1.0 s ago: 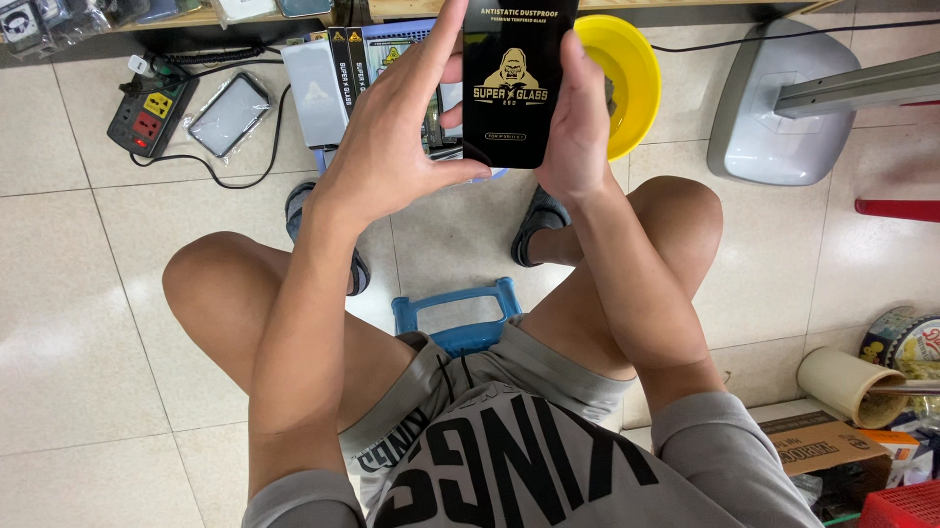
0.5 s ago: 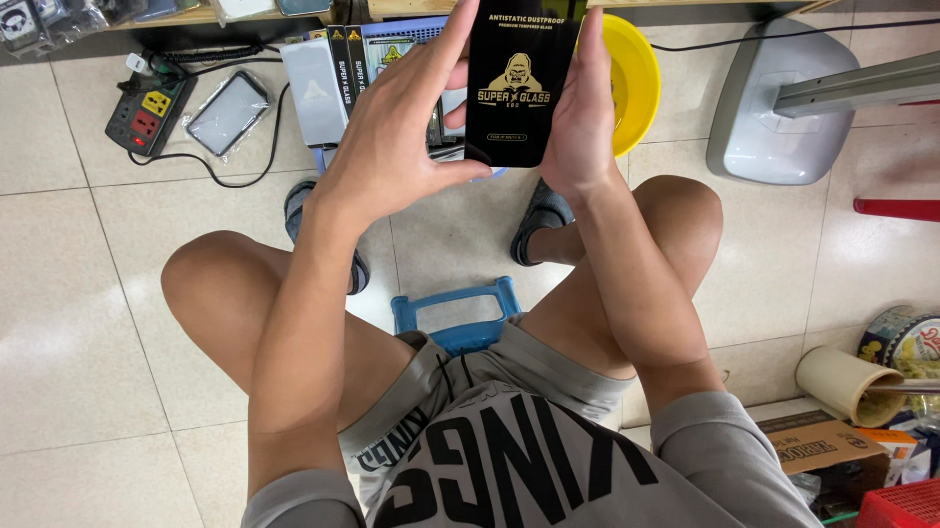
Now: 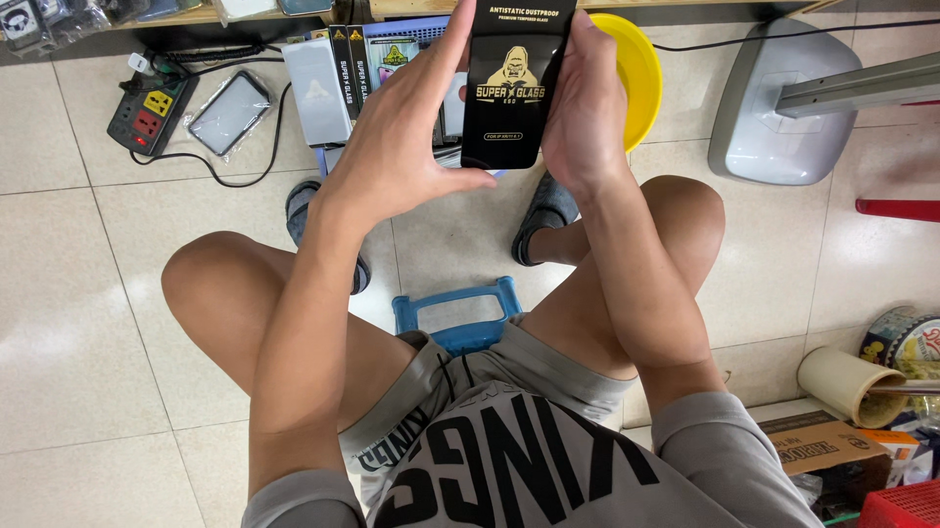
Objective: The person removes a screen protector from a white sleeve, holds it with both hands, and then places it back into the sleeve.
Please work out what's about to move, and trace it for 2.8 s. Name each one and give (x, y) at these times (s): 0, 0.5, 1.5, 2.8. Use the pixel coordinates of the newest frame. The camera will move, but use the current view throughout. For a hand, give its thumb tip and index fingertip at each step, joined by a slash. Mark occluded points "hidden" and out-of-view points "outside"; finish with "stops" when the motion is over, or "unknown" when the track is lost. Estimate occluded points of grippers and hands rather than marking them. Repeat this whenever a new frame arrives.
black Super Glass screen protector: (513, 76) (527, 89) (514, 56) (516, 50)
left hand: (502, 193)/(468, 6) (514, 187)/(488, 22) (526, 163)/(450, 10) (528, 151)/(455, 15)
right hand: (580, 17)/(505, 7) (582, 22)/(545, 26) (575, 20)/(485, 15) (575, 25)/(484, 23)

